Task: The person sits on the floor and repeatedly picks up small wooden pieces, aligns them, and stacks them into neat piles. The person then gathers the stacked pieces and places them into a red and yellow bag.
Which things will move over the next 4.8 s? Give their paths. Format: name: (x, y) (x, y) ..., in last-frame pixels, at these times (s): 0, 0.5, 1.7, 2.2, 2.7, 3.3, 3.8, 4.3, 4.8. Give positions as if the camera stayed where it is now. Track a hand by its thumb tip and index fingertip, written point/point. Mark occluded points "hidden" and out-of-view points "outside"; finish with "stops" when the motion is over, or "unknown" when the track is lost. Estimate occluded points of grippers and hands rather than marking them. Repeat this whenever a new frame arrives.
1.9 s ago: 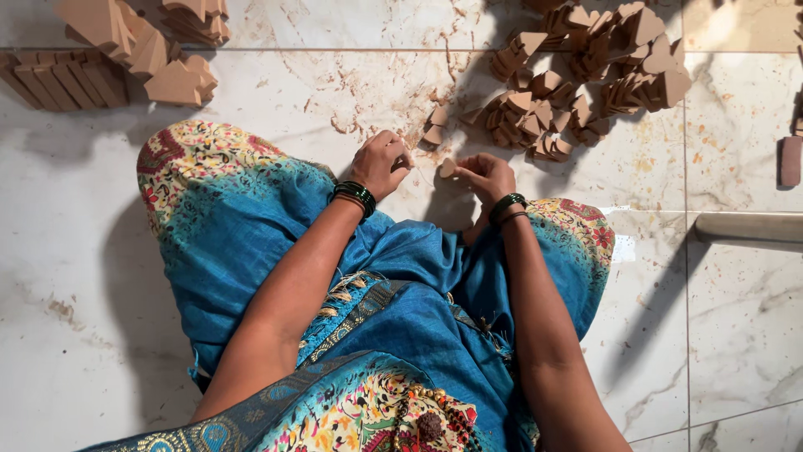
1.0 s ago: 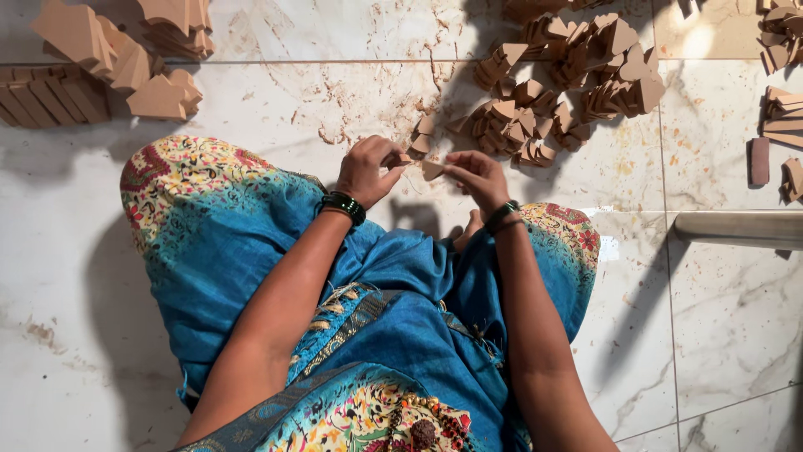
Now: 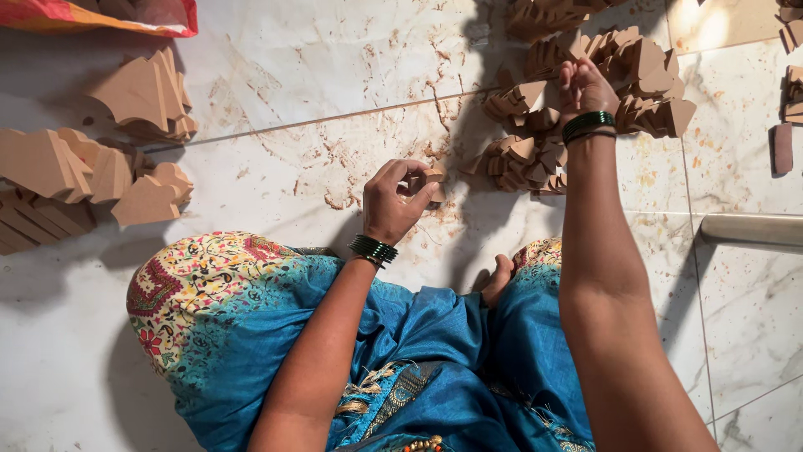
bunch of small wooden pieces: (434, 186) (434, 186) (437, 182) (430, 189) (434, 192) (430, 194) (437, 195) (449, 199) (461, 203)
left hand: (434, 184)/(425, 169) (427, 167)/(423, 158) (428, 201)/(426, 164) (425, 207)/(418, 163) (431, 195)/(430, 185) (413, 158)/(439, 170) (413, 163)/(457, 163) (396, 155)/(437, 146) (401, 162)/(445, 173)
right hand: (583, 58)/(583, 51) (531, 162)/(525, 157) (445, 200)/(451, 160) (439, 214)/(438, 176) (440, 206)/(443, 164) (469, 188)/(455, 147) (471, 168)/(436, 178) (522, 153)/(510, 159) (501, 168)/(463, 157)

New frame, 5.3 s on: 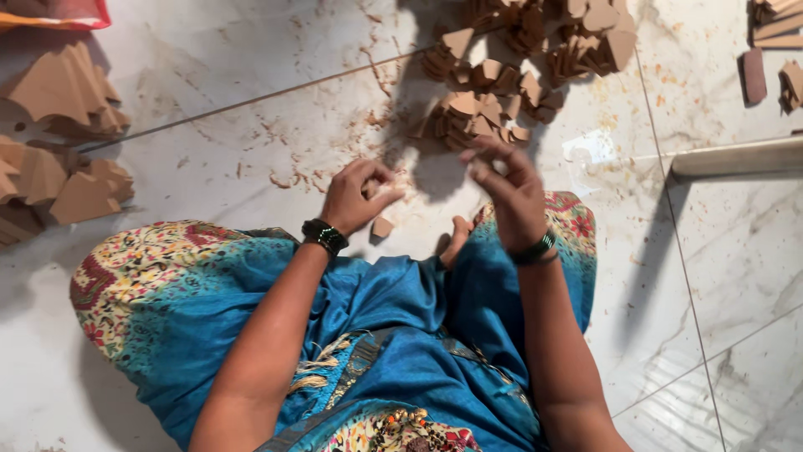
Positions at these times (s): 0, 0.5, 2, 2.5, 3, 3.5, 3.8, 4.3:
bunch of small wooden pieces: (470, 146) (521, 130) hidden hidden hidden hidden hidden hidden
stack of large wooden cutouts: (65, 93) (65, 93) (65, 93) (65, 93) (65, 93) (90, 73) (135, 86) (246, 114)
left hand: (401, 194)/(386, 179) (384, 196)/(388, 187) (152, 286)/(135, 282) (178, 257)/(150, 254) (187, 261)/(176, 265) (131, 71)/(75, 65) (164, 83)/(163, 71) (229, 90)/(227, 89)
right hand: (479, 177)/(481, 145) (502, 142)/(519, 110) (495, 117)/(489, 96) (433, 143)/(426, 122) (367, 98)/(356, 80) (229, 103)/(212, 95) (270, 72)/(262, 72) (256, 71)/(247, 82)

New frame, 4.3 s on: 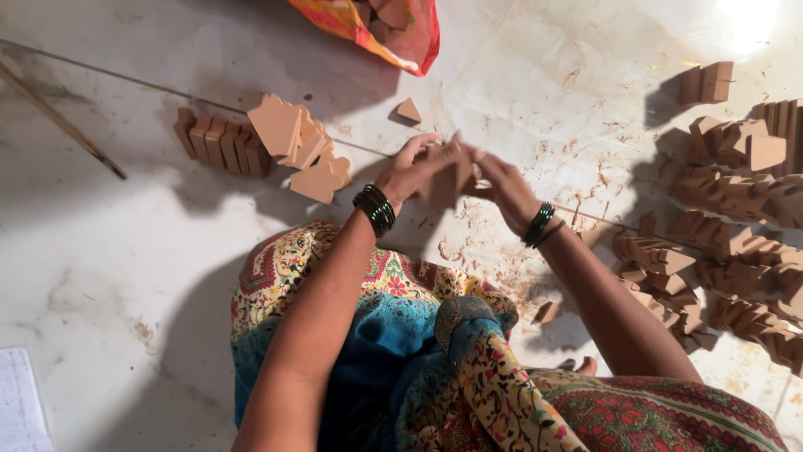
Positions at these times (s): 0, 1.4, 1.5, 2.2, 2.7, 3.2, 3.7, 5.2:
stack of large wooden cutouts: (447, 173) (447, 173) (452, 173) (457, 187) (454, 188) (451, 186) (454, 186) (444, 175)
left hand: (450, 150)/(437, 135) (437, 203)/(442, 143) (440, 200)/(450, 146) (431, 194)/(446, 165) (435, 182)/(444, 162) (427, 159)/(430, 149) (429, 210)/(443, 164) (429, 197)/(439, 133)
right hand: (480, 151)/(459, 145) (474, 161)/(475, 151) (485, 156)/(477, 154) (471, 204)/(475, 156) (451, 219)/(466, 157) (452, 208)/(465, 157) (434, 235)/(472, 158) (452, 184)/(454, 151)

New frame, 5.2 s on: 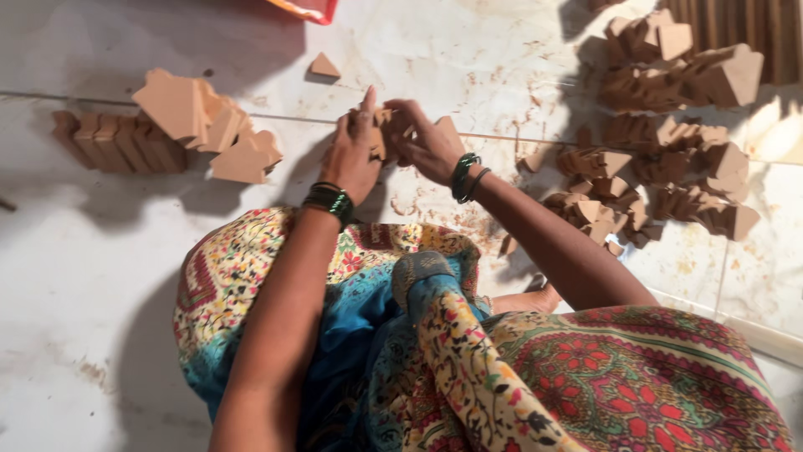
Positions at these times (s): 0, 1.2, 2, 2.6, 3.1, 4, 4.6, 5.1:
stack of large wooden cutouts: (381, 133) (390, 138) (389, 132) (401, 139) (401, 141) (407, 139) (399, 134) (398, 130)
left hand: (372, 160)/(366, 89) (380, 170)/(371, 90) (380, 151)/(362, 114) (386, 135)/(382, 123) (401, 155)/(375, 117) (400, 177)/(385, 96) (376, 155)/(378, 108) (391, 159)/(386, 95)
right hand: (393, 141)/(386, 106) (406, 161)/(403, 97) (397, 164)/(395, 83) (400, 163)/(404, 107) (406, 173)/(415, 116) (404, 176)/(412, 108) (404, 171)/(407, 107) (413, 161)/(407, 100)

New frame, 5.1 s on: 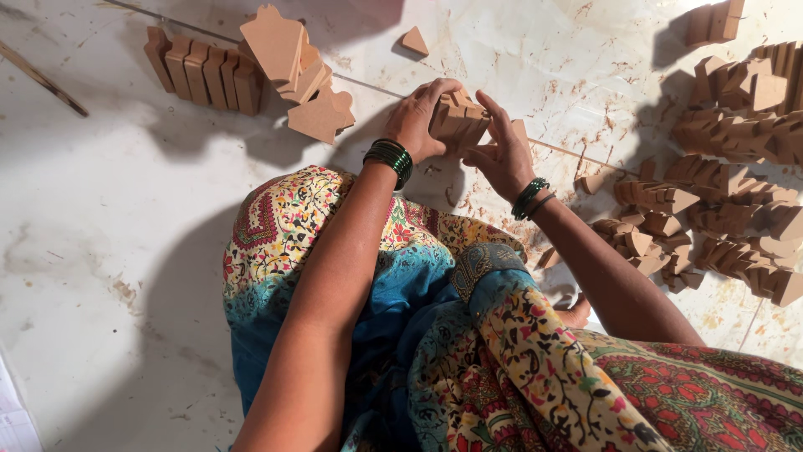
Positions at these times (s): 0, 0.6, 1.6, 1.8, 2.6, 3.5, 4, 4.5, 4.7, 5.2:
stack of large wooden cutouts: (459, 122) (458, 123) (467, 125) (466, 124) (455, 76) (446, 122) (449, 121) (445, 115) (441, 112) (442, 104)
left hand: (443, 149)/(456, 85) (441, 149)/(455, 92) (455, 150)/(470, 95) (458, 149)/(471, 96) (434, 96)/(437, 37) (434, 87)/(434, 70) (432, 88)/(434, 71) (458, 117)/(436, 81) (451, 109)/(448, 84) (460, 109)/(460, 84)
right hand: (467, 156)/(479, 94) (465, 160)/(476, 100) (460, 154)/(477, 85) (459, 157)/(478, 89) (473, 146)/(540, 17) (423, 157)/(474, 70) (428, 162)/(463, 95) (428, 154)/(460, 95) (427, 153)/(460, 95) (441, 161)/(472, 85)

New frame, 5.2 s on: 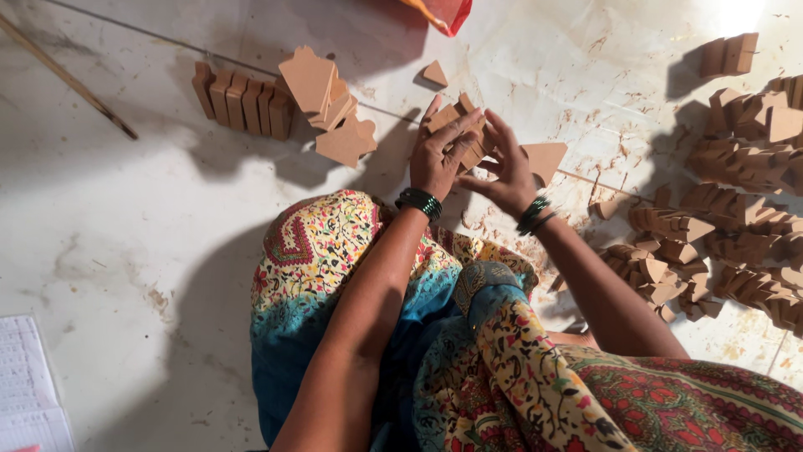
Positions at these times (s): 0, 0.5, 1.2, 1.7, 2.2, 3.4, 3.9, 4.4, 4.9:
stack of large wooden cutouts: (459, 131) (459, 134) (461, 137) (471, 129) (518, 48) (493, 40) stops
small triangular wooden piece: (434, 73) (434, 73) (434, 73) (434, 73) (434, 73) (484, 148) (482, 140) (488, 143) (499, 137)
large fan-shaped wooden cutout: (543, 159) (543, 159) (543, 159) (543, 159) (543, 159) (577, 88) (527, 3) (516, 9) (516, 9)
left hand: (476, 135)/(477, 111) (482, 149)/(477, 120) (475, 149)/(474, 134) (459, 111)/(471, 100) (452, 140)/(448, 114) (490, 157)/(492, 146) (499, 162)/(492, 137) (496, 165)/(500, 142) (502, 158)/(510, 136)
right hand: (457, 183)/(489, 112) (483, 160)/(485, 120) (478, 149)/(480, 130) (445, 181)/(497, 103) (507, 80)/(548, 5) (600, 90)/(597, 63) (542, 9)/outside (564, 4)/outside (566, 63)/(561, 38)

